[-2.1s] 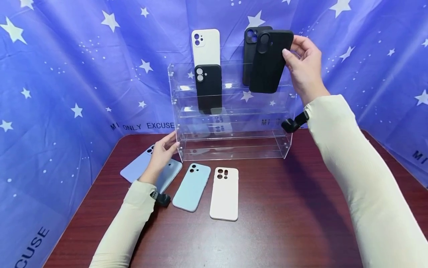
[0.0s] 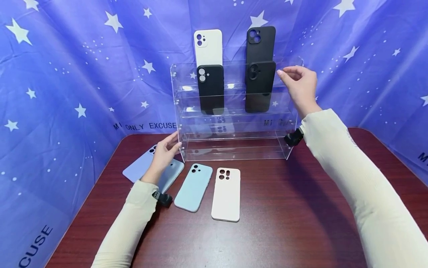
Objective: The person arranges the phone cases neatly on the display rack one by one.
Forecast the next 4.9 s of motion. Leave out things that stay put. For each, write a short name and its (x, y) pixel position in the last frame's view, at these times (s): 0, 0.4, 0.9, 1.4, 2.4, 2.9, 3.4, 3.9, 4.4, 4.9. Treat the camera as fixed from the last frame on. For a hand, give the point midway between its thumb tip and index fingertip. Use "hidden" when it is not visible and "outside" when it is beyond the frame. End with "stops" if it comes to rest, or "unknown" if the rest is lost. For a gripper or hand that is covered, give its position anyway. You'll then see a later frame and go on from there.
cream phone case: (227, 194) (227, 194) (227, 194) (227, 194) (227, 194) (227, 193) (229, 191) (238, 169) (261, 116) (269, 90)
right hand: (282, 70) (269, 96) (247, 150) (233, 173) (224, 178) (231, 172) (238, 164) (246, 142) (277, 86) (286, 61)

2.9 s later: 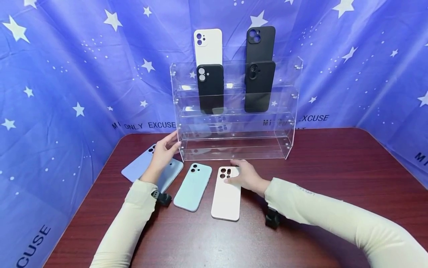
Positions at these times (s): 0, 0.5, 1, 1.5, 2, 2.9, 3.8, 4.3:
cream phone case: (227, 193) (229, 191) (238, 169) (260, 115) (268, 90) (261, 113) stops
right hand: (231, 171) (237, 164) (246, 142) (277, 86) (286, 61) (275, 87) (276, 86) (282, 87)

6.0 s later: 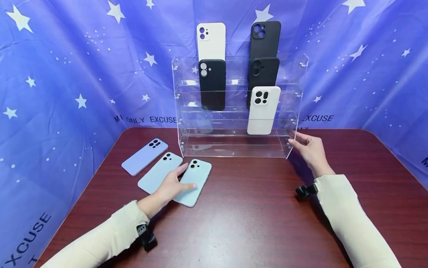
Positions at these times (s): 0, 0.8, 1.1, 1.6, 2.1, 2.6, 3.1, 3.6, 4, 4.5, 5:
light blue phone case: (193, 183) (195, 183) (196, 183) (197, 180) (189, 187) (203, 128) (210, 88) (214, 106) (214, 109) stops
left hand: (194, 175) (198, 177) (200, 178) (199, 175) (194, 170) (196, 116) (200, 79) (205, 96) (207, 100) (204, 105) (200, 103)

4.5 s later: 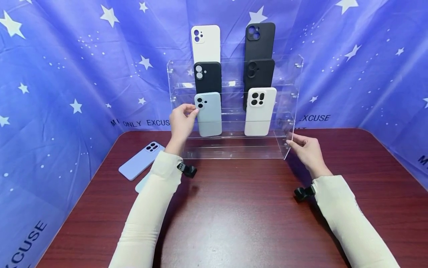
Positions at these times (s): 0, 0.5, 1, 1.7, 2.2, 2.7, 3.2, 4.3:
light blue phone case: (143, 183) (143, 183) (143, 183) (143, 183) (158, 179) (159, 181) (160, 183) (247, 121)
left hand: (200, 107) (196, 106) (175, 128) (167, 162) (170, 166) (166, 163) (169, 162) (237, 107)

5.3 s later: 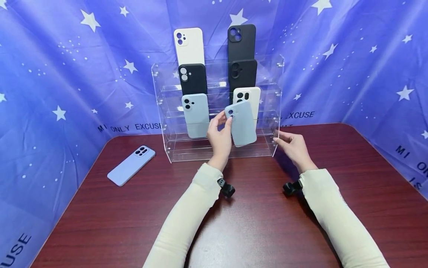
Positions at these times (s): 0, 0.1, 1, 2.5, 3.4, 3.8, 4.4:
light blue phone case: (242, 124) (243, 126) (247, 138) stops
left hand: (231, 114) (233, 115) (240, 128) (146, 146) (145, 153) (147, 153) (141, 150)

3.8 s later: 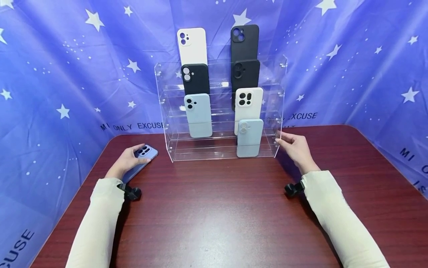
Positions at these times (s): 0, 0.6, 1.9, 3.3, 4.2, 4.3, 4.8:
lavender phone case: (137, 165) (137, 166) (173, 129) (198, 134) (199, 140) stops
left hand: (149, 152) (143, 149) (159, 109) (189, 119) (191, 125) stops

